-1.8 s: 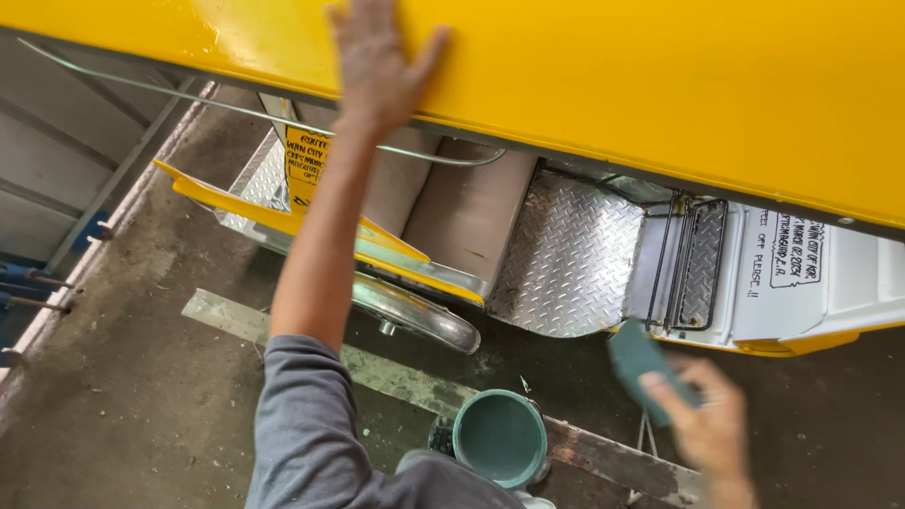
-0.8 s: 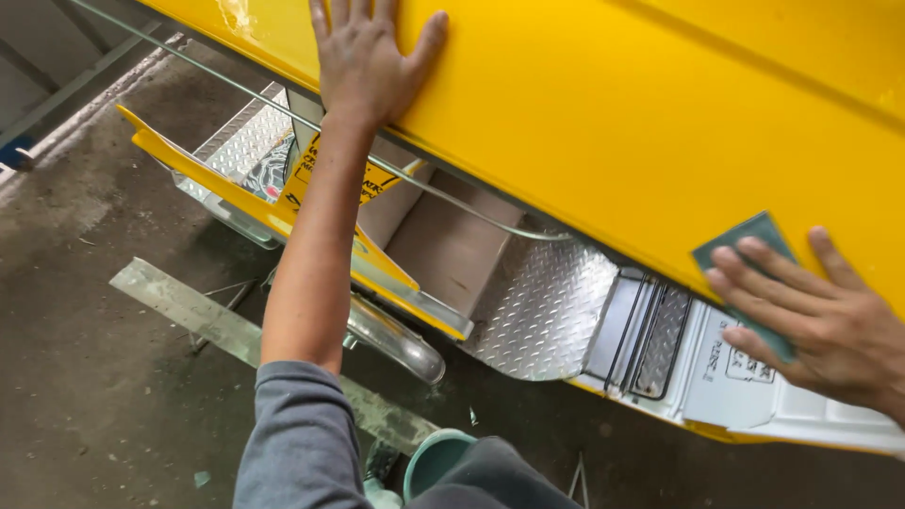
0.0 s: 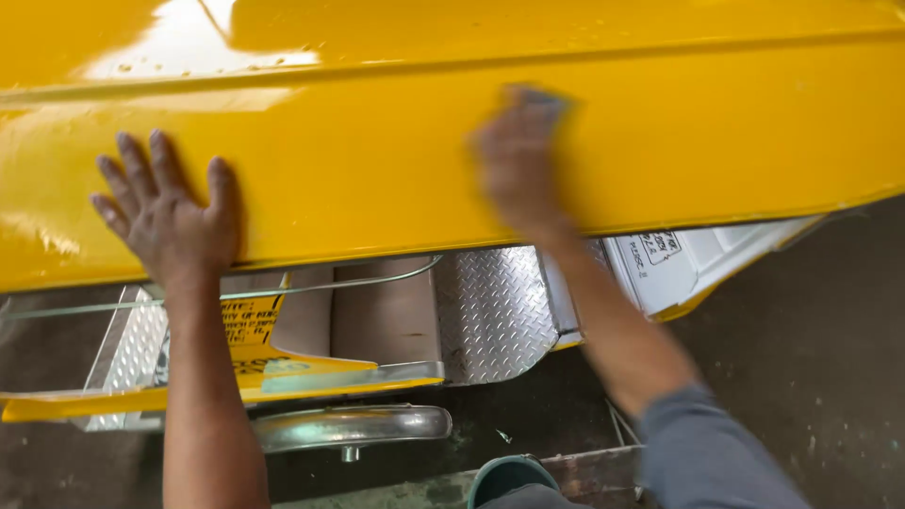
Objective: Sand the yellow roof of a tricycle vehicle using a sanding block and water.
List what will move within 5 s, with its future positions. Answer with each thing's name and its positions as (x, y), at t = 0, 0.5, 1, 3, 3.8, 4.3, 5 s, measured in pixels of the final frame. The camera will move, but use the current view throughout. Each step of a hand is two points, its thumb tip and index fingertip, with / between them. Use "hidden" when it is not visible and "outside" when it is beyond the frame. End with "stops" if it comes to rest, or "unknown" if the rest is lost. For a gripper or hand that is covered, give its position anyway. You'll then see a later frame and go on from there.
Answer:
blue-green sandpaper pad: (540, 110) (880, 77) outside outside (561, 497) (539, 492) (538, 337)
left hand: (218, 158)/(151, 129) (236, 131)/(162, 113) (704, 106)/(623, 57) (217, 267)/(212, 245) (527, 493)/(516, 489) (524, 477)/(523, 481) (552, 296)/(555, 281)
right hand: (493, 142)/(493, 118) (811, 65)/(829, 39) outside (655, 500)/(627, 479) (534, 481)/(537, 484) (548, 483)/(547, 468) (549, 322)/(534, 307)

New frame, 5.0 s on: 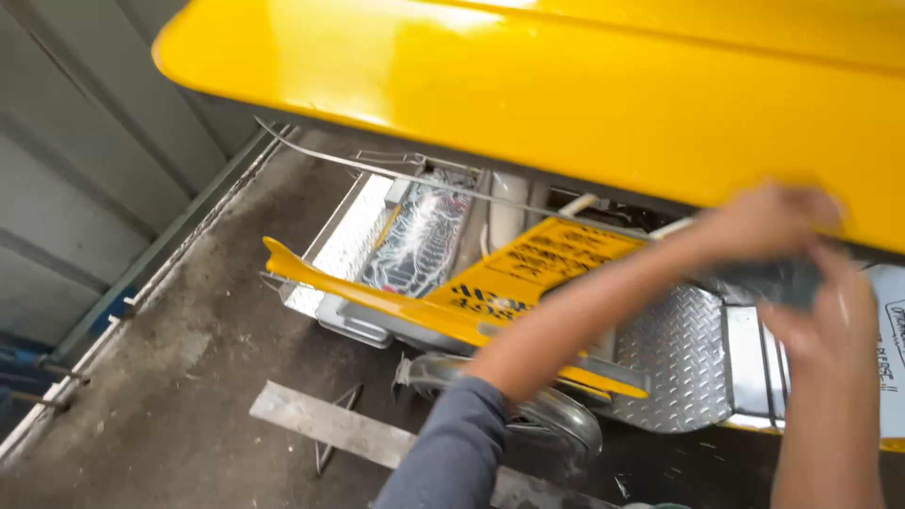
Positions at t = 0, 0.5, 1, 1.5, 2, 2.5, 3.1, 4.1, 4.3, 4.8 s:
blue-green sandpaper pad: (771, 279) (726, 58) (767, 141) (800, 140) (681, 168) (728, 150) (647, 99) outside (687, 85) (743, 88)
left hand: (820, 228)/(821, 219) (467, 103)/(445, 57) (489, 110)/(479, 62) (456, 66)/(451, 29) (444, 99)/(438, 59) (445, 89)/(442, 47) (535, 4)/outside outside stops
right hand: (811, 251)/(784, 236) (707, 66)/(708, 42) (698, 137)/(735, 119) (727, 135)/(792, 120) (630, 174)/(672, 145) (664, 167)/(721, 139) (623, 84)/(685, 67) (834, 54)/outside (667, 60)/(741, 60) (712, 67)/(788, 66)

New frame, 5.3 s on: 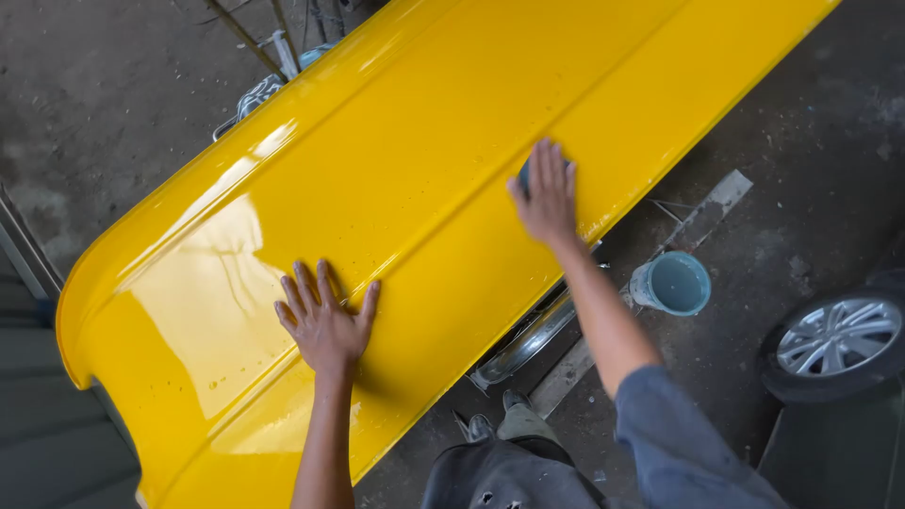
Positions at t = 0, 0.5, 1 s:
blue-green sandpaper pad: (539, 175) (572, 137) (550, 170)
right hand: (505, 192)/(532, 152) (528, 149)/(564, 118) (508, 183)/(541, 149)

